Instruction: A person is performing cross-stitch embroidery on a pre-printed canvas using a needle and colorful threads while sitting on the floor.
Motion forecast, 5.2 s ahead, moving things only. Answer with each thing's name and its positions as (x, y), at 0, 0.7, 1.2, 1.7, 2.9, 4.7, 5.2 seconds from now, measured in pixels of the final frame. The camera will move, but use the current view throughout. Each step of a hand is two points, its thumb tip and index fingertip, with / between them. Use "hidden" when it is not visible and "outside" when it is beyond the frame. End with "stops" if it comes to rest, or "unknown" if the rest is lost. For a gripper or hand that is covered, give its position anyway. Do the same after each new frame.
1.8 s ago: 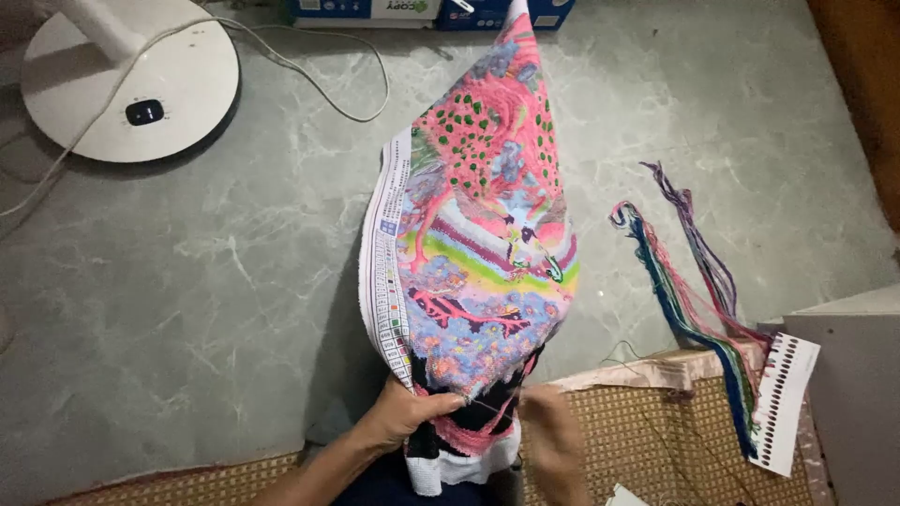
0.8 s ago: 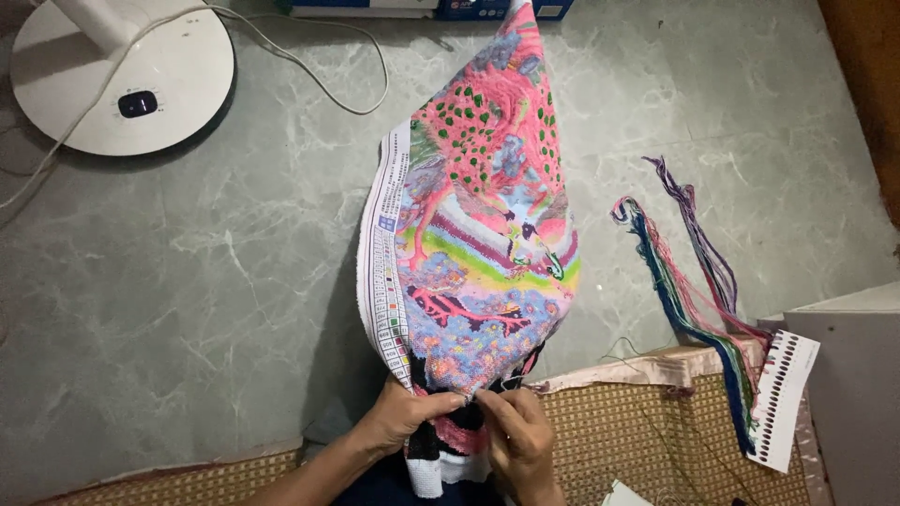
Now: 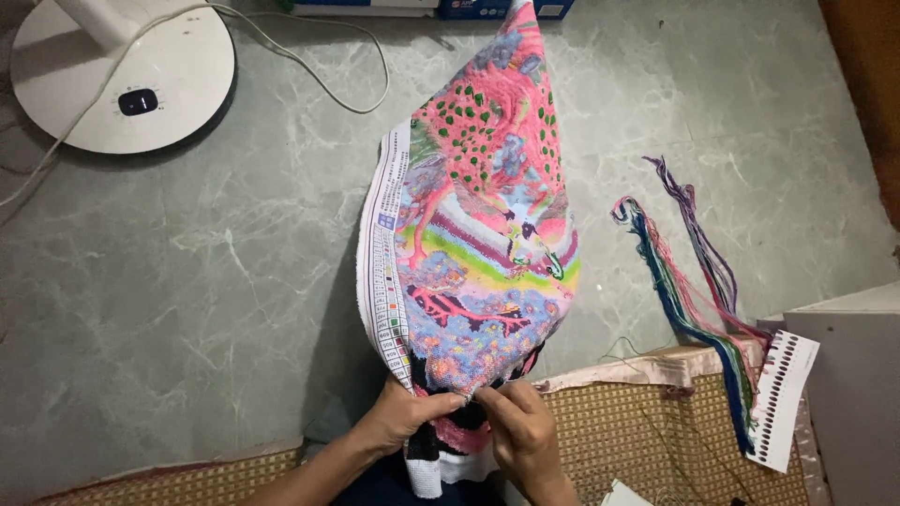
embroidery needle with thread: (474, 392) (471, 391) (471, 393) (470, 392) (480, 395) (468, 385) (482, 376)
right hand: (486, 406)/(477, 391) (473, 409)/(471, 385) (481, 402)/(473, 392) (479, 399)/(472, 391) (490, 403)/(489, 392) (480, 398)/(478, 377) (487, 375)/(492, 368)

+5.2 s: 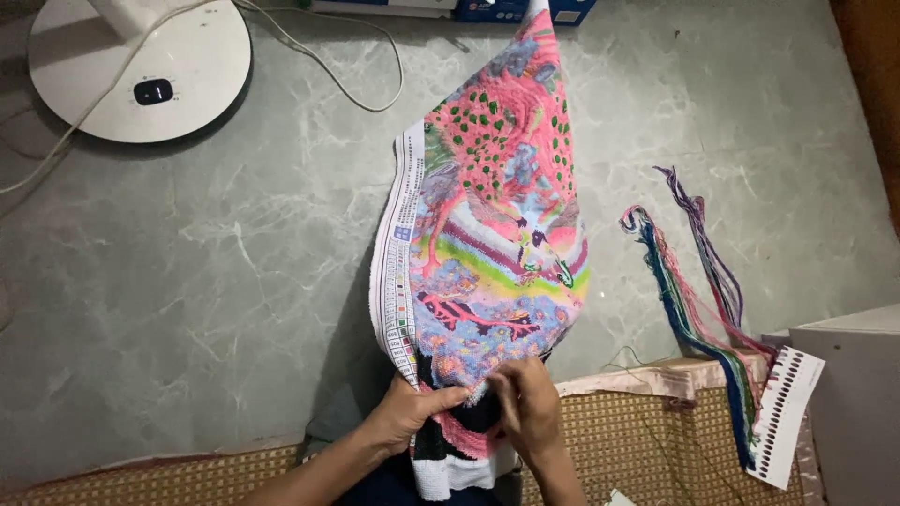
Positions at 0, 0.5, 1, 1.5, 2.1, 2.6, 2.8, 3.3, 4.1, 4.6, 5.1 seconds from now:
embroidery needle with thread: (489, 378) (478, 394) stops
right hand: (494, 378)/(499, 371) (485, 407)/(482, 392) (490, 416)/(482, 394) (488, 419)/(478, 394) (490, 419)/(478, 395) (487, 416)/(479, 395) (488, 415)/(479, 395) (488, 411)/(479, 396) (485, 414)/(477, 392) (488, 407)/(480, 396) (486, 406)/(478, 395)

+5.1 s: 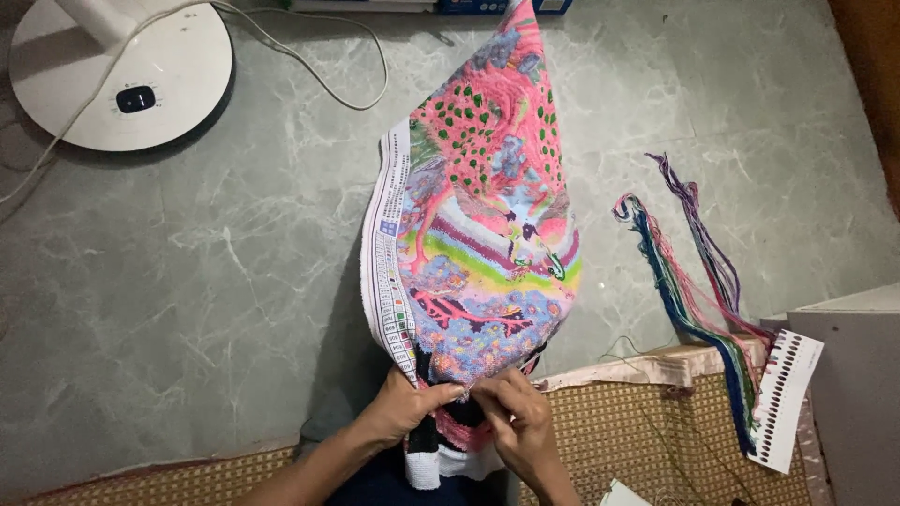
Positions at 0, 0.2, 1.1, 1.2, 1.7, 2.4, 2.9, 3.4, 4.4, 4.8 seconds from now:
right hand: (479, 401)/(471, 391) (478, 400)/(470, 391) (476, 396)/(469, 389) (476, 397)/(468, 390) (473, 400)/(468, 393) (480, 394)/(480, 400) (490, 395)/(488, 394) (459, 415)/(470, 388) unknown

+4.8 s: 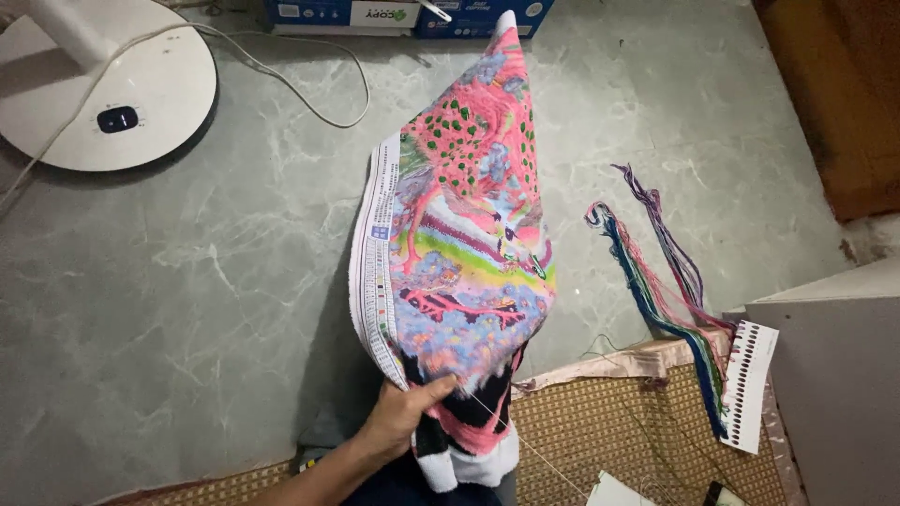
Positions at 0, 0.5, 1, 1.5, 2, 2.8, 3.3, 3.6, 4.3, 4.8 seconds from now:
colorful printed cross-stitch canvas: (457, 250) (461, 252) (460, 250) (460, 251) (458, 250) (459, 252) (460, 251) (464, 251) (473, 250) (476, 253)
embroidery needle with thread: hidden (549, 395) (493, 399) (475, 398) (472, 396) (472, 400) (471, 398) (471, 399) (479, 393) (478, 398)
left hand: (451, 386)/(449, 352) (456, 404)/(456, 365) (451, 401)/(450, 357) (454, 406)/(454, 363) (455, 405)/(454, 364) (453, 408)/(453, 363) (453, 406)/(452, 364) (453, 407)/(454, 367) (465, 396)/(472, 393) (465, 399)/(467, 381)

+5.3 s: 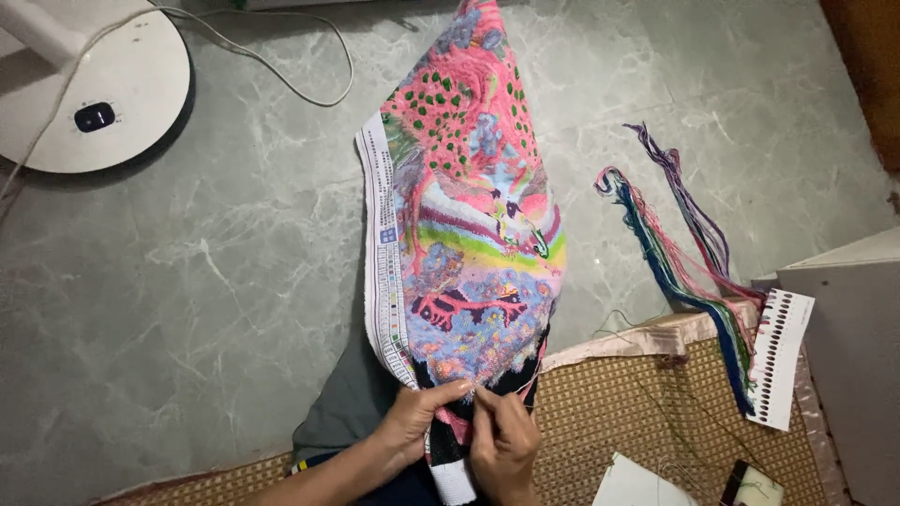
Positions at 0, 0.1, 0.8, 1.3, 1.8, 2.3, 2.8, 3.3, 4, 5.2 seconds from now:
colorful printed cross-stitch canvas: (465, 235) (465, 236) (466, 239) (467, 241) (464, 240) (466, 239) (465, 240) (461, 239) (457, 240) (447, 240)
embroidery needle with thread: (474, 388) (474, 387) (469, 392) (468, 392) (465, 392) (465, 391) (466, 390) (466, 396) (459, 388) (846, 344)
left hand: (463, 392)/(466, 380) (464, 391)/(468, 386) (460, 392)/(461, 385) (456, 389)/(461, 380) (453, 388)/(453, 366) (451, 387)/(455, 368) (449, 388)/(453, 378) (449, 393)/(452, 361) (451, 403)/(450, 365) (437, 379)/(434, 335)
right hand: (478, 405)/(476, 392) (478, 405)/(476, 391) (474, 409)/(472, 394) (472, 401)/(478, 398) (471, 409)/(468, 395) (469, 408)/(466, 393) (469, 408)/(466, 394) (473, 410)/(468, 400) (464, 394)/(464, 382) (806, 306)/(849, 318)

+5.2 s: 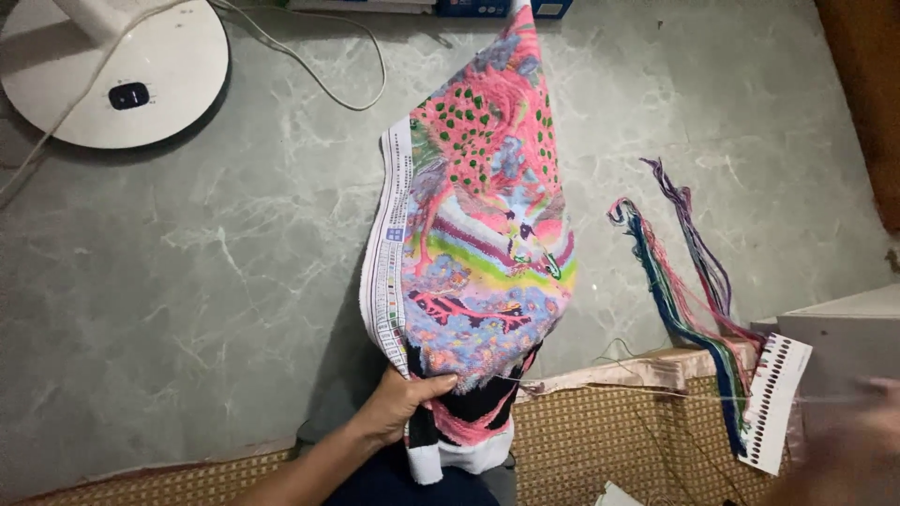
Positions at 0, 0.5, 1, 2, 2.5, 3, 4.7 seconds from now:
embroidery needle with thread: (858, 392) (501, 370) (472, 384) (471, 384) (471, 385) (474, 385) hidden
right hand: (818, 350)/(862, 366) (501, 382)/(495, 369) (480, 401)/(475, 382) (480, 400)/(474, 387) (480, 398)/(471, 388) (483, 396)/(479, 391) (652, 485)/(663, 455)

